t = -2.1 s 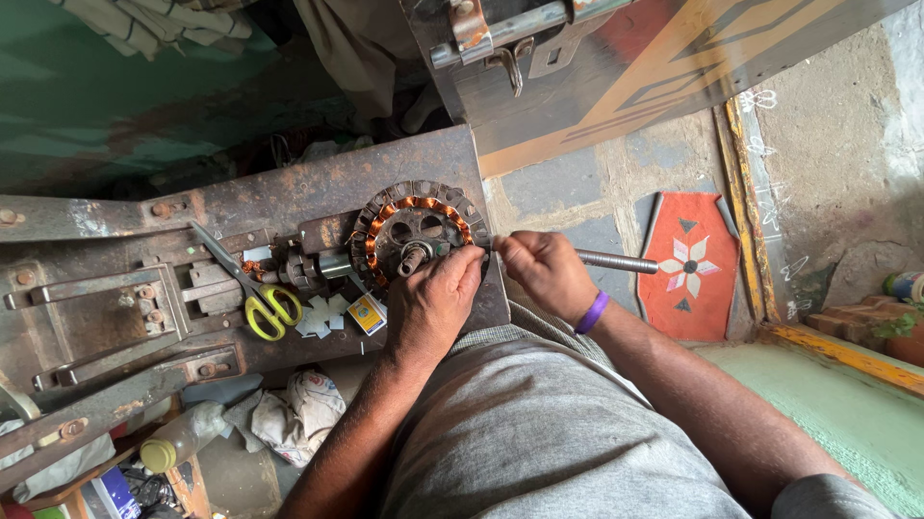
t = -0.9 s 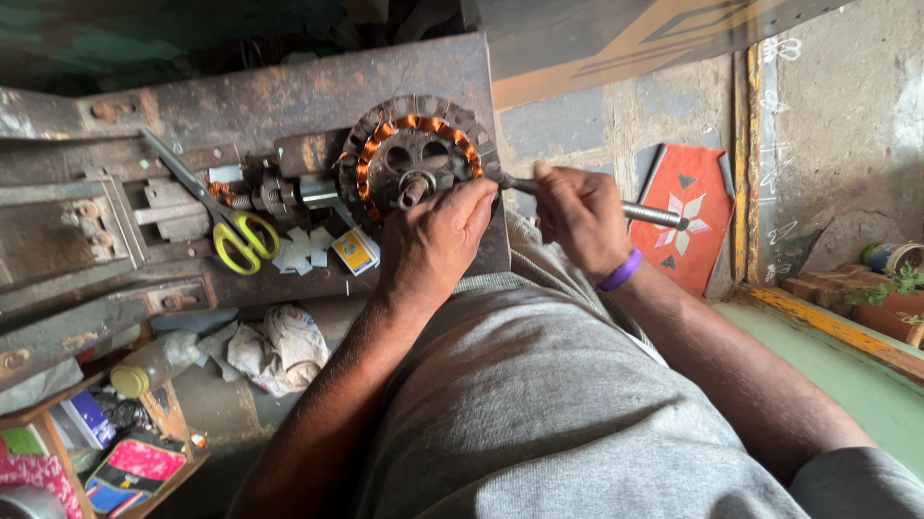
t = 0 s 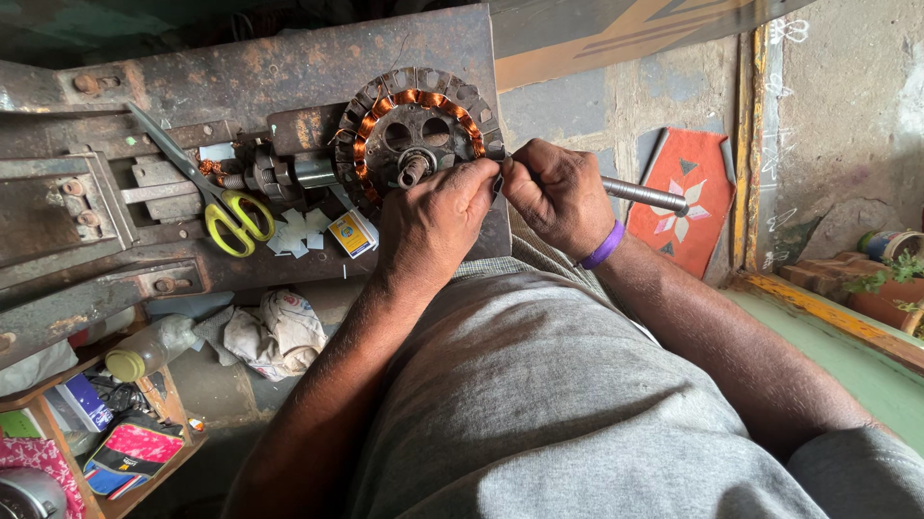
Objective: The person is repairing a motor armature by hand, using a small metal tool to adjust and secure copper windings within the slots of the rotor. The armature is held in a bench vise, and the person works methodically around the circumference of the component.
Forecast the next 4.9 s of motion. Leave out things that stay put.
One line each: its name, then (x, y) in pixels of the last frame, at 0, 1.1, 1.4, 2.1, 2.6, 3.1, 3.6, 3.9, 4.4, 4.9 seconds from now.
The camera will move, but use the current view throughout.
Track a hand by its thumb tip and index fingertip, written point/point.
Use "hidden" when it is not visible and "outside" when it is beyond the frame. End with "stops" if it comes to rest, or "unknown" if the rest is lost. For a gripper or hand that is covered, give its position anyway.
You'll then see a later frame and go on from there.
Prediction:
round motor armature with copper windings: (419, 144) (417, 143) (416, 142) (414, 149) (412, 169) (405, 169) (414, 153) (408, 157) (408, 181) (398, 167)
left hand: (488, 180)/(490, 166) (492, 178)/(489, 165) (490, 177)/(489, 162) (487, 178)/(486, 167) (435, 203)/(396, 179) (413, 184)/(395, 162) (400, 186)/(403, 154) (412, 185)/(396, 146) (374, 253)/(353, 219) (410, 326)/(397, 300)
right hand: (506, 170)/(517, 176) (520, 179)/(509, 165) (511, 177)/(505, 163) (507, 170)/(508, 163) (488, 166)/(492, 111) (495, 178)/(501, 170) (508, 240)/(509, 234) (533, 203)/(529, 192) (480, 117)/(496, 95) (449, 162)/(445, 145)

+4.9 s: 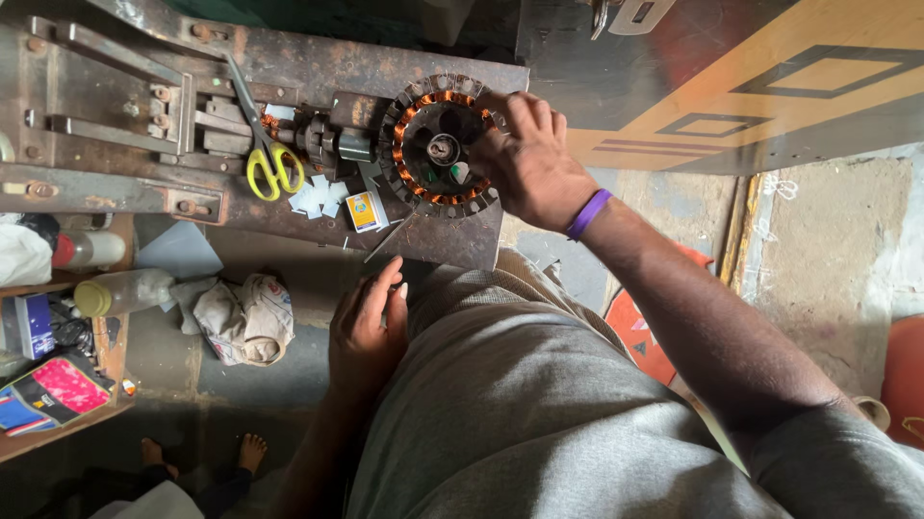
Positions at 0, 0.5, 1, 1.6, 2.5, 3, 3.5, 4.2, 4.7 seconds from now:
round motor armature with copper windings: (443, 146) (479, 170) (403, 168) stops
yellow matchbox: (365, 212) (365, 212) (422, 250) (335, 357) (342, 379) (337, 378) (358, 352) (372, 319) (344, 235)
left hand: (400, 292)/(399, 263) (395, 294)/(384, 264) (432, 259)/(417, 239) (335, 334)/(355, 321) (356, 349)/(374, 366) (319, 357)/(381, 363) (342, 358)/(374, 349) (345, 342)/(373, 310) (343, 262)/(331, 218)
right hand: (480, 167)/(481, 154) (533, 212)/(528, 170) (563, 320)/(560, 307) (317, 390)/(331, 354) (346, 411)/(339, 392) (346, 398)/(335, 373) (354, 375)/(361, 349) (384, 348)/(382, 357) (560, 281)/(559, 273)

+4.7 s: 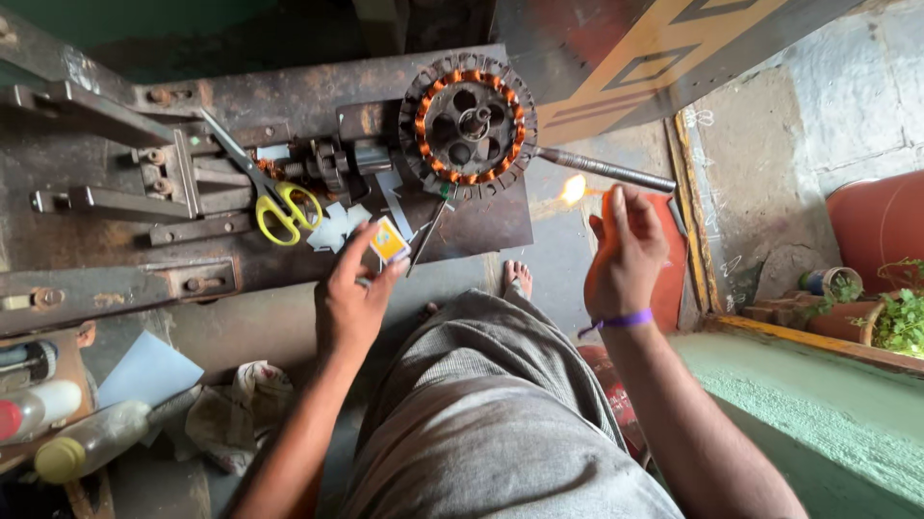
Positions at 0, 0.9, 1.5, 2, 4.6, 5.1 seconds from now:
yellow matchbox: (387, 241) (404, 231) stops
wooden matchstick: (592, 192) (557, 165) (551, 165) (562, 170) (550, 105) (552, 103)
left hand: (400, 265)/(373, 225) (369, 442)/(352, 428) (380, 403)/(365, 387) (367, 424)/(352, 411) unknown
right hand: (619, 197)/(614, 192) (581, 163)/(576, 166) (580, 162)/(575, 163) (590, 168)/(586, 168) (577, 97)/(573, 94) (583, 97)/(577, 95)

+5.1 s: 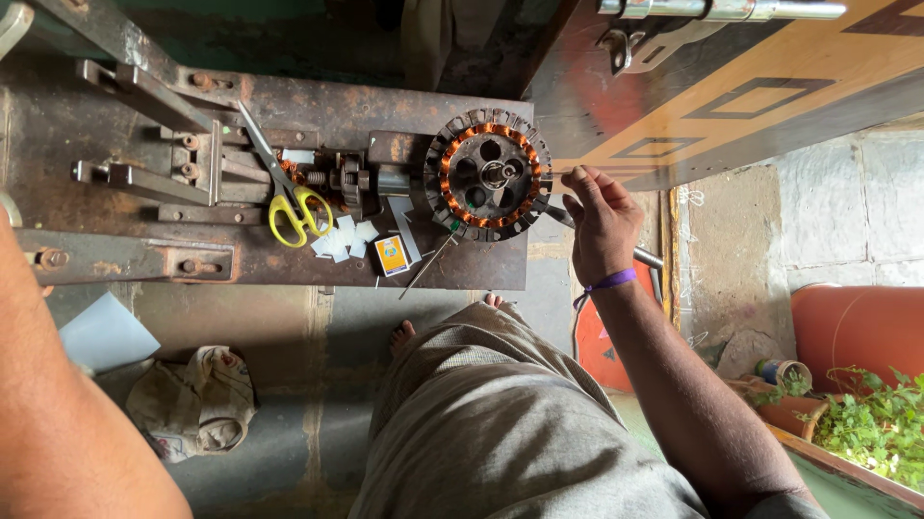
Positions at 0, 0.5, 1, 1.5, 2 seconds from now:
right hand: (582, 177)/(578, 174) (584, 167)/(581, 166) (584, 170)/(581, 166) (594, 165)/(593, 162) (601, 166)/(598, 162)

